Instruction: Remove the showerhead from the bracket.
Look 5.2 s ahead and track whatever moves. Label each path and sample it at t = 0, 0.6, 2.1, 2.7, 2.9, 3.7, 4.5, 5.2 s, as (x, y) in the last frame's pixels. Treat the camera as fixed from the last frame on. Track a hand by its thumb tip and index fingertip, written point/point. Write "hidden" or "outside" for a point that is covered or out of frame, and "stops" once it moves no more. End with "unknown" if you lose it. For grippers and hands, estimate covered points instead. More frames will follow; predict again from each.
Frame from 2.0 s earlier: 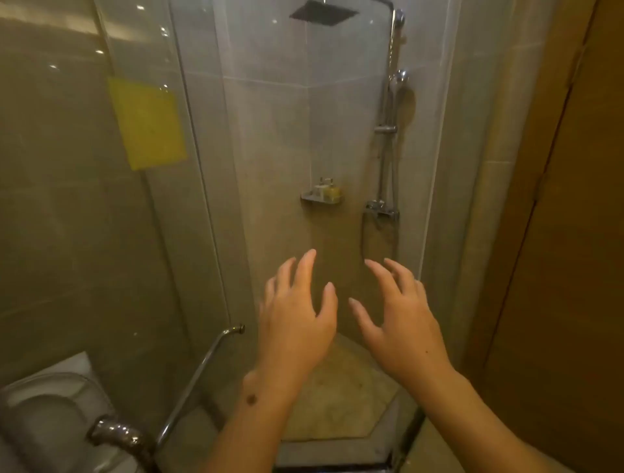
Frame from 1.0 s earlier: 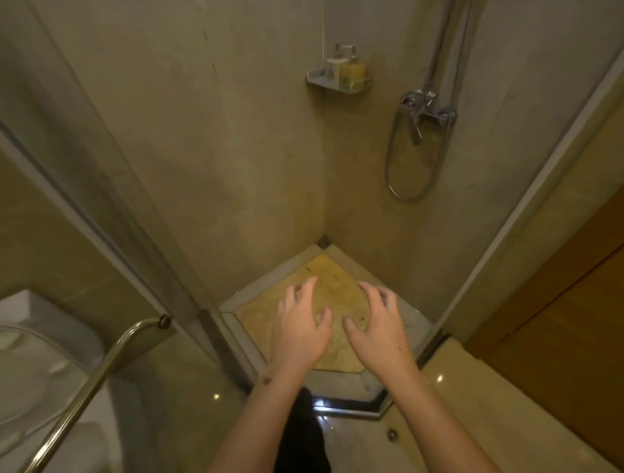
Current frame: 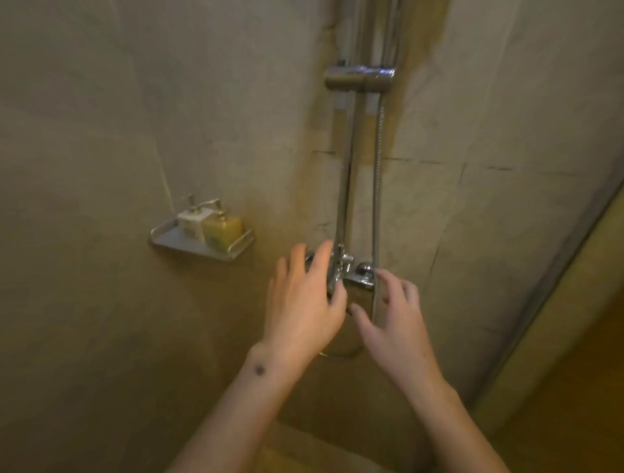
chrome handheld showerhead: (393, 24) (393, 24) (270, 147) (215, 297) (204, 293) (203, 296) (206, 276) (215, 281)
flexible metal shower hose: (376, 224) (376, 224) (365, 308) (279, 453) (284, 441) (288, 445) (307, 432) (287, 313)
left hand: (338, 280)/(324, 239) (368, 126)/(372, 56) (297, 179)/(296, 173) (229, 302)/(244, 311) (217, 295)/(235, 303) (239, 301)/(225, 320) (241, 275)/(249, 275) (252, 292)/(240, 300)
right hand: (352, 306)/(372, 268) (386, 58)/(397, 51) (310, 210)/(308, 217) (234, 374)/(258, 374) (221, 381)/(249, 375) (235, 382)/(248, 371) (234, 357)/(267, 357) (246, 352)/(261, 355)

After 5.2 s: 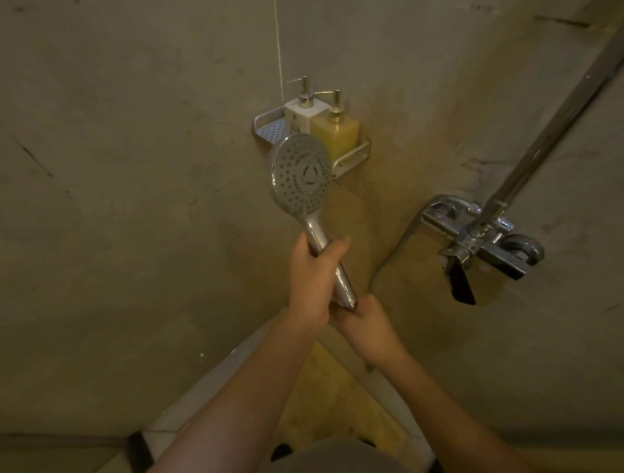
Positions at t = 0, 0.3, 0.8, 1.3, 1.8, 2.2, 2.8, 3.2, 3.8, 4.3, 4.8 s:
chrome handheld showerhead: (311, 219) (301, 226) (311, 230) (300, 221) (314, 221) (306, 212) (344, 202) (331, 205) (345, 199) (326, 189) (334, 201)
flexible metal shower hose: (382, 265) (367, 414) (381, 398) (381, 414) (378, 380) (376, 404) (380, 382) (379, 407) (379, 381) (380, 400) (379, 398)
left hand: (353, 240)/(335, 246) (334, 226)/(361, 216) (342, 223)/(340, 248) (342, 220)/(357, 230) (330, 221)/(341, 234) (364, 226)/(355, 222) (343, 207)/(371, 215) (378, 222)/(385, 220) (345, 208)/(377, 224) (385, 210)/(384, 212) (359, 192)/(357, 229)
right hand: (326, 309)/(343, 320) (320, 336)/(357, 335) (346, 309)/(354, 326) (335, 330)/(370, 324) (343, 301)/(352, 318) (333, 322)/(369, 322) (347, 312)/(380, 316) (337, 328)/(372, 324) (353, 300)/(369, 307) (341, 324)/(379, 322) (346, 304)/(363, 312)

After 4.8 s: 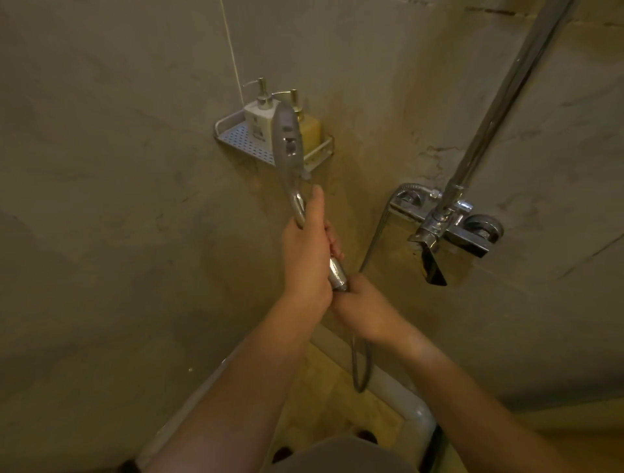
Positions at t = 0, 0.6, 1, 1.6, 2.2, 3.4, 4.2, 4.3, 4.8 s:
chrome handheld showerhead: (297, 200) (292, 192) (310, 193) (308, 188) (378, 159) outside outside outside outside
flexible metal shower hose: (361, 387) (360, 397) (360, 384) (361, 382) (392, 353) outside outside outside outside
left hand: (320, 189)/(323, 225) (320, 181)/(336, 207) (318, 203)/(331, 209) (332, 201)/(331, 203) (408, 175)/(410, 164) outside outside outside outside
right hand: (322, 300)/(337, 305) (313, 312)/(347, 308) (330, 290)/(337, 300) (333, 291)/(350, 304) (415, 235)/(435, 257) outside unknown

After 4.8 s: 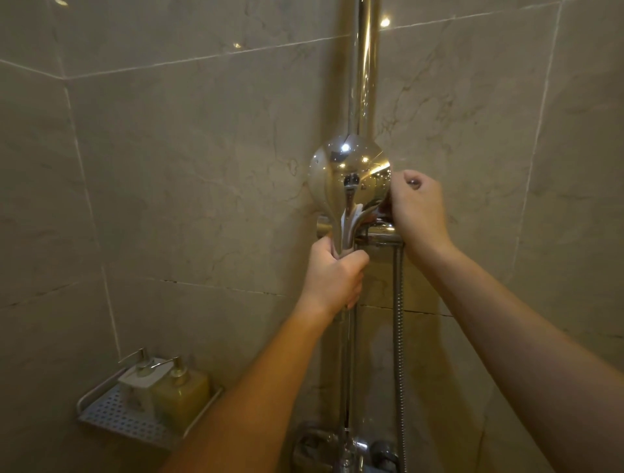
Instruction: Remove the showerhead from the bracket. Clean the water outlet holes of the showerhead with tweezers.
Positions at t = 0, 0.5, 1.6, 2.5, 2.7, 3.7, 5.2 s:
chrome handheld showerhead: (344, 224) (345, 225) (460, 422) hidden hidden hidden hidden
flexible metal shower hose: (400, 361) (401, 365) (377, 351) hidden hidden hidden hidden
left hand: (360, 260)/(350, 263) (360, 263)/(355, 258) outside unknown
right hand: (385, 177)/(387, 203) (378, 198)/(380, 209) outside unknown

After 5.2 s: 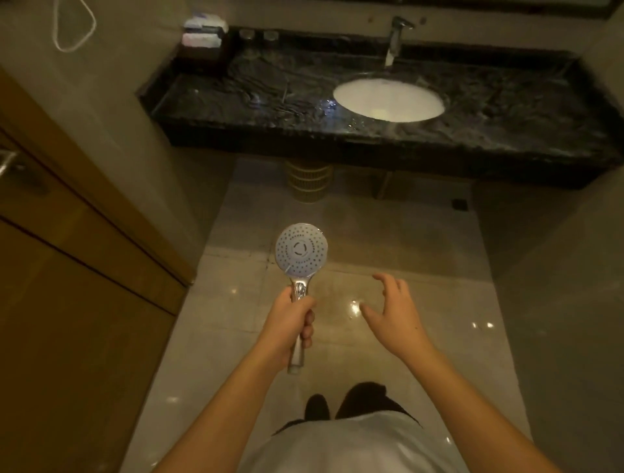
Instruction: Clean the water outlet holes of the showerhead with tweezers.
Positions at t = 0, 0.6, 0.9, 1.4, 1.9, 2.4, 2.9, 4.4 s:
chrome handheld showerhead: (300, 286) (271, 153) (269, 117) (255, 88) (250, 78) (261, 79) (275, 76) (273, 69)
small gray toothbrush: (288, 89) (288, 89) (288, 89) (288, 89) (285, 86) (291, 70) (286, 48) (291, 45)
left hand: (315, 304)/(311, 300) (284, 163)/(278, 161) (280, 126)/(276, 125) (263, 93)/(261, 93) (256, 81)/(255, 82) (265, 84)/(265, 83) (280, 80)/(277, 79) (279, 74)/(276, 73)
right hand: (360, 303)/(373, 272) (312, 167)/(320, 152) (304, 129)/(309, 120) (285, 94)/(290, 96) (278, 89)/(288, 94) (287, 78)/(290, 80) (291, 53)/(285, 44) (300, 52)/(290, 38)

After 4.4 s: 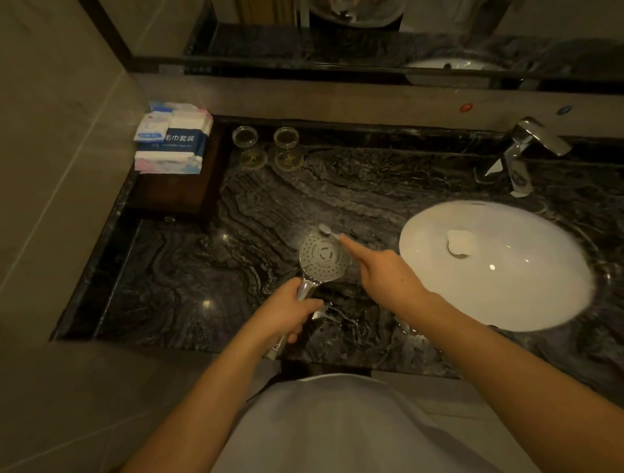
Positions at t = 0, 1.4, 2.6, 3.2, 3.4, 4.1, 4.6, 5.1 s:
chrome handheld showerhead: (308, 285) (310, 288) (310, 277) (300, 272) (303, 275) (302, 290) (307, 292) (303, 283)
small gray toothbrush: (343, 241) (332, 263) (324, 238) (328, 262) (321, 265) (330, 263) (326, 274) (331, 263)
left hand: (321, 298)/(314, 294) (320, 302)/(318, 297) (317, 289)/(315, 286) (295, 290)/(291, 274) (295, 293)/(300, 265) (305, 308)/(309, 296) (309, 313)/(308, 306) (304, 305)/(305, 296)
right hand: (362, 258)/(340, 227) (350, 283)/(330, 250) (340, 262)/(325, 224) (354, 270)/(323, 253) (351, 270)/(314, 257) (361, 266)/(324, 253) (353, 273)/(318, 262) (363, 263)/(326, 251)

